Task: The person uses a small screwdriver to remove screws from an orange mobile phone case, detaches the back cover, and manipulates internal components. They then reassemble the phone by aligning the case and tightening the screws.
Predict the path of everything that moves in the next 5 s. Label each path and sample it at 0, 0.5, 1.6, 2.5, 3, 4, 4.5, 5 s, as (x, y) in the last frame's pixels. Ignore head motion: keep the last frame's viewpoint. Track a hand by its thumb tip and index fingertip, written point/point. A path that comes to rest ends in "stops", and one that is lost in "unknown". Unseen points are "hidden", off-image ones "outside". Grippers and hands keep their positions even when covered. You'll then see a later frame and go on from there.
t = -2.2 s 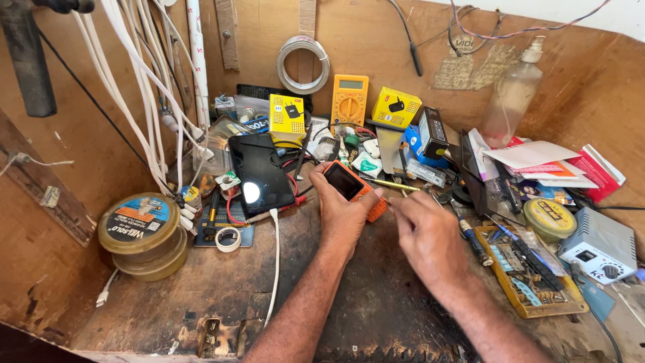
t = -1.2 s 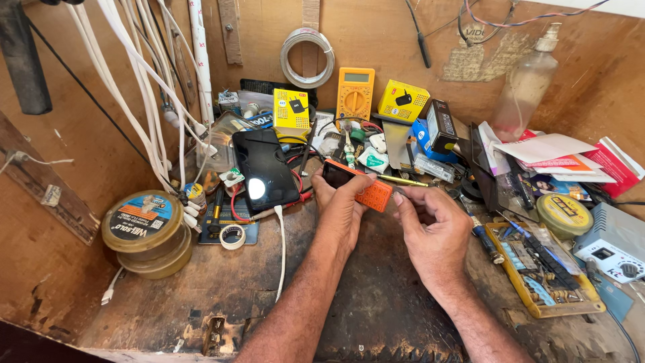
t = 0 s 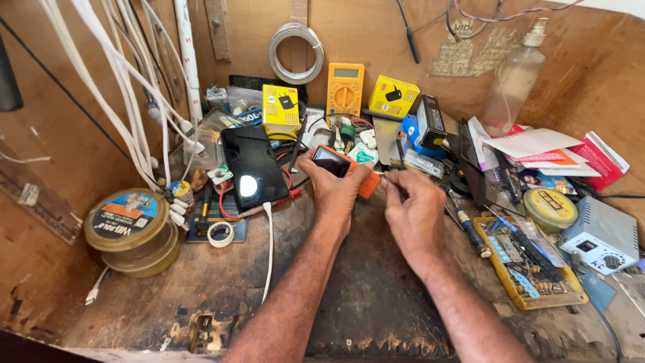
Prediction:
orange keypad mobile phone: (345, 170) (350, 175) (347, 173) (364, 180) (360, 180) (350, 173) (347, 154) (345, 151)
thin metal pry tool: (394, 186) (401, 198) hidden (407, 186) (383, 179) (403, 175) (399, 159) (389, 164)
left hand: (368, 165)/(321, 149) (372, 171)/(323, 148) (367, 167)/(323, 150) (358, 161)/(350, 151) (356, 161)/(349, 150) (346, 149)/(326, 147) (357, 142)/(328, 127) (350, 137)/(315, 129)
right hand: (387, 181)/(387, 177) (393, 189)/(394, 182) (389, 190)/(387, 175) (388, 181)/(388, 169) (382, 183)/(380, 170) (389, 166)/(388, 155) (391, 154)/(392, 143) (388, 163)/(391, 161)

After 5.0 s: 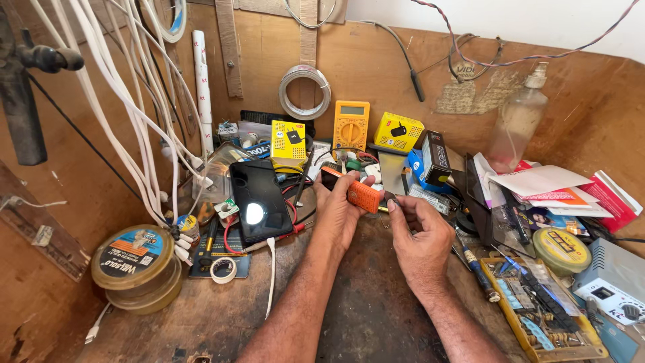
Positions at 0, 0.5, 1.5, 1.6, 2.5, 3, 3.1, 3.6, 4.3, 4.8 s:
orange keypad mobile phone: (351, 189) (349, 191) (349, 193) (350, 192) (360, 197) (371, 203) (371, 203) (367, 202) (377, 204) (382, 195)
thin metal pry tool: (395, 205) (393, 209) (392, 206) (392, 205) (405, 203) (390, 194) (388, 193) (388, 201) (386, 170) (407, 179)
left hand: (355, 176)/(322, 165) (354, 176)/(329, 169) (365, 184)/(326, 170) (366, 182)/(327, 165) (380, 198)/(351, 173) (393, 212)/(356, 168) (394, 211)/(356, 167) (389, 206)/(361, 172) (399, 217)/(370, 172) (394, 215)/(377, 165)
right hand: (393, 204)/(397, 202) (387, 209)/(392, 204) (388, 206)/(389, 204) (391, 206)/(392, 204) (405, 202)/(406, 197) (391, 193)/(394, 189) (387, 192)/(391, 189) (383, 197)/(387, 191) (390, 170)/(396, 170) (408, 178)/(412, 176)

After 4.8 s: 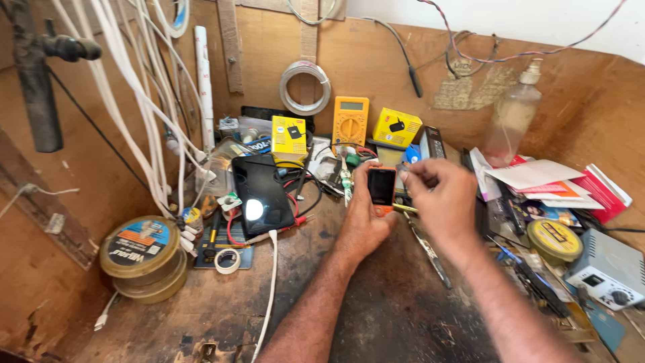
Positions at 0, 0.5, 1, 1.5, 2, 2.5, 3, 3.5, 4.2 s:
orange keypad mobile phone: (381, 192) (375, 191) (378, 193) (378, 192) (379, 191) (379, 190) (370, 185) (352, 189) (357, 186)
thin metal pry tool: (405, 175) (406, 195) (406, 195) (413, 204) (401, 184) (416, 194) (431, 203) (392, 204) (396, 225)
left hand: (393, 211)/(376, 162) (380, 204)/(364, 165) (383, 212)/(382, 180) (377, 208)/(374, 171) (380, 208)/(377, 172) (380, 209)/(375, 168) (385, 198)/(366, 170) (344, 173)/(355, 172) (351, 173)/(350, 167)
right hand: (406, 174)/(411, 172) (406, 196)/(408, 189) (406, 194)/(410, 187) (401, 193)/(403, 188) (405, 197)/(404, 186) (405, 192)/(405, 183) (424, 180)/(424, 176) (392, 206)/(395, 201) (393, 205)/(393, 200)

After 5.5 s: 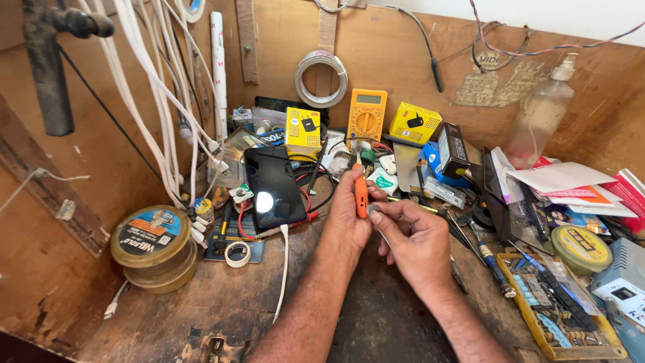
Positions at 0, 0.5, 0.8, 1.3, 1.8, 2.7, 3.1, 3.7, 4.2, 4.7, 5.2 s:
orange keypad mobile phone: (361, 193) (364, 193) (365, 193) (367, 196) (368, 191) (371, 190) (373, 190) (374, 192) (374, 191) (378, 188) (382, 195)
orange phone back cover: (363, 193) (366, 193) (367, 193) (369, 196) (371, 192) (373, 189) (375, 190) (376, 192) (376, 191) (380, 188) (384, 195)
thin metal pry tool: (377, 218) (385, 207) (385, 208) (389, 234) (386, 211) (398, 216) (395, 215) (399, 227) (403, 220) (401, 213) (415, 238)
left hand: (358, 166)/(362, 182) (358, 167)/(364, 180) (360, 167)/(365, 181) (360, 168)/(365, 182) (360, 168)/(354, 166) (374, 179)/(363, 159) (376, 179)/(364, 160) (380, 183)/(370, 157) (380, 186)/(368, 159) (393, 188)/(363, 150) (397, 220)/(375, 160)
right hand: (375, 217)/(375, 212) (386, 211)/(386, 202) (384, 210)/(384, 202) (382, 210)/(382, 206) (391, 217)/(390, 208) (400, 213)/(402, 207) (396, 215)/(397, 209) (394, 216)/(394, 212) (394, 218)/(397, 209) (402, 213)/(404, 207) (401, 215)/(400, 211)

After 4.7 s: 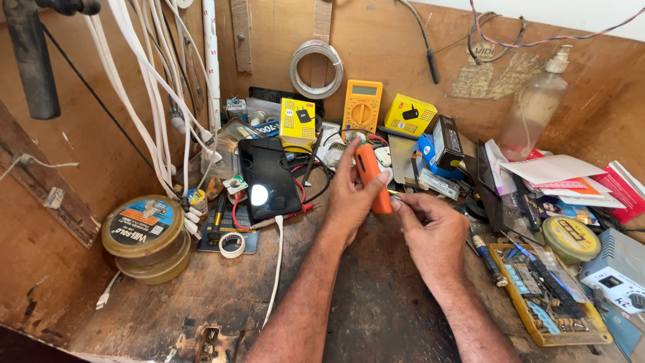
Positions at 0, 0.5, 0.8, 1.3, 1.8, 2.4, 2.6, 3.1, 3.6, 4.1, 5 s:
thin metal pry tool: (395, 203) (408, 228) (411, 223) (392, 201) (430, 215) (405, 204) (407, 202) (409, 204) (403, 209) (402, 206) (413, 222)
left hand: (387, 178)/(357, 140) (390, 210)/(369, 150) (391, 217)/(372, 154) (389, 220)/(375, 151) (383, 211)/(378, 154) (384, 211)/(376, 153) (386, 215)/(376, 157) (388, 213)/(374, 154) (357, 163)/(360, 155) (363, 165)/(358, 151) (380, 165)/(359, 159)
right hand: (396, 203)/(397, 197) (395, 205)/(394, 201) (395, 200)/(395, 199) (391, 196)/(393, 194) (413, 196)/(416, 195) (393, 180)/(395, 183) (392, 179)/(394, 181) (401, 179)/(404, 177) (402, 196)/(405, 195) (404, 209)/(409, 200) (399, 197)/(396, 178)

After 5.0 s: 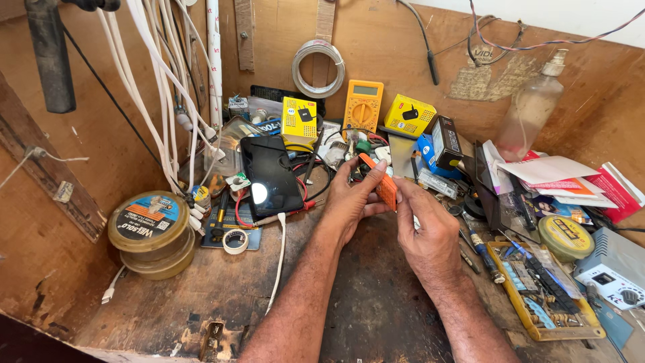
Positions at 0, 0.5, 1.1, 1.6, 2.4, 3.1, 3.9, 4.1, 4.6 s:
orange phone back cover: (383, 178) (386, 178) (387, 178) (378, 174) (391, 176) (398, 170) (412, 165) stops
thin metal pry tool: (415, 222) (410, 217) (408, 217) (412, 220) (406, 216) stops
left hand: (382, 165)/(360, 159) (392, 186)/(365, 158) (391, 192)/(365, 156) (378, 191)/(363, 149) (379, 199)/(376, 152) (379, 194)/(375, 151) (371, 181)/(372, 147) stops
right hand: (402, 197)/(399, 178) (402, 200)/(410, 165) (399, 202)/(412, 171) (387, 196)/(394, 185) (397, 199)/(404, 178) (407, 193)/(410, 181) (420, 191)/(425, 183) stops

